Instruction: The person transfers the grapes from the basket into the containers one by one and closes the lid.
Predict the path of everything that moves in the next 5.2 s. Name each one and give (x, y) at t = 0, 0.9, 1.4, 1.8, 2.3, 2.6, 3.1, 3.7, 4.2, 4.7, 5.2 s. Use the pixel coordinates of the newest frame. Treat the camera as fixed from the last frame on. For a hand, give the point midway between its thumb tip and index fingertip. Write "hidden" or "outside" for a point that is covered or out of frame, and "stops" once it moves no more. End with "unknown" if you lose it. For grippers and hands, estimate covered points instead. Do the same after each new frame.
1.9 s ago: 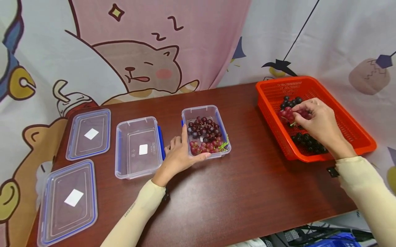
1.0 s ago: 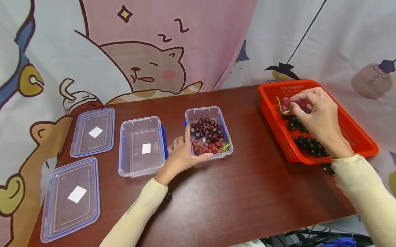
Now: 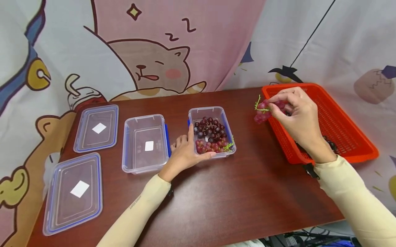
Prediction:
bunch of red grapes: (270, 110) (233, 105) (222, 107) (212, 113) (209, 123) (209, 126) stops
right hand: (275, 104) (239, 100) (225, 101) (215, 112) (209, 137) (212, 126) (213, 127) (215, 128) (216, 127) (220, 131) (227, 133)

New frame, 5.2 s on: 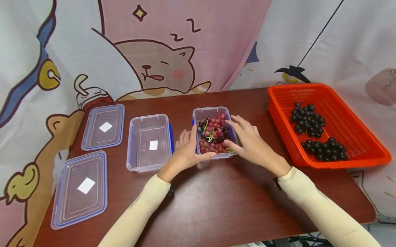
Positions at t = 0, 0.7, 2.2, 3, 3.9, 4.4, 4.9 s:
left hand: (210, 138) (200, 136) (175, 138) (164, 142) (155, 146) (152, 149) (149, 150)
right hand: (231, 133) (250, 128) (283, 124) (291, 119) (295, 116) (300, 114) (306, 116)

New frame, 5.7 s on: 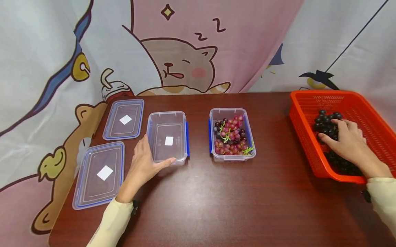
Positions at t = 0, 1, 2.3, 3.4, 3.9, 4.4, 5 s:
bunch of black grapes: (327, 125) (331, 126) (327, 127) (327, 127) (328, 124) (333, 115) (331, 113)
right hand: (335, 126) (344, 128) (337, 132) (341, 131) (347, 127) (355, 122) (357, 123)

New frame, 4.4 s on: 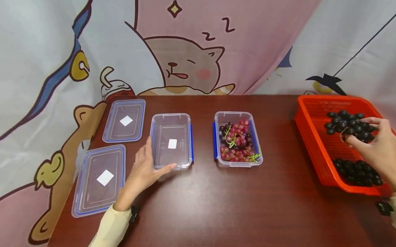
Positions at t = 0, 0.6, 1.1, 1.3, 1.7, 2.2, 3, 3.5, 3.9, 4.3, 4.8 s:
bunch of black grapes: (350, 127) (350, 128) (350, 127) (349, 124) (341, 120) (328, 122) (312, 120) (301, 122) (294, 125) (285, 125) (271, 124)
right hand: (365, 130) (367, 131) (364, 129) (362, 127) (357, 123) (344, 124) (325, 123) (315, 126) (308, 129) (298, 129) (283, 130)

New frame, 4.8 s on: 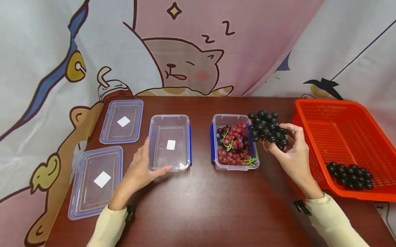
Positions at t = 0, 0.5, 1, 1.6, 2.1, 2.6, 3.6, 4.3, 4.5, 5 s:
bunch of black grapes: (268, 128) (254, 128) (245, 127) (234, 128) (226, 127) (213, 129) (193, 135) (179, 139) (176, 141) (169, 142)
right hand: (280, 134) (269, 133) (258, 133) (249, 133) (239, 133) (225, 136) (206, 141) (191, 145) (189, 146) (181, 148)

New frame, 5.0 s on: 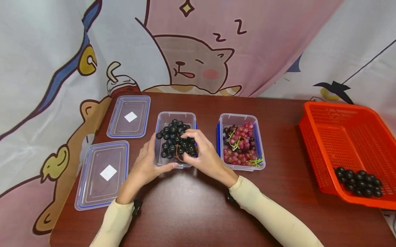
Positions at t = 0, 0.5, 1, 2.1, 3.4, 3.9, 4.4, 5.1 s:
bunch of black grapes: (176, 139) (173, 141) (170, 143) (170, 145) stops
right hand: (187, 145) (182, 146) (178, 148) (175, 142) (173, 143) (183, 141) (197, 137) (220, 132)

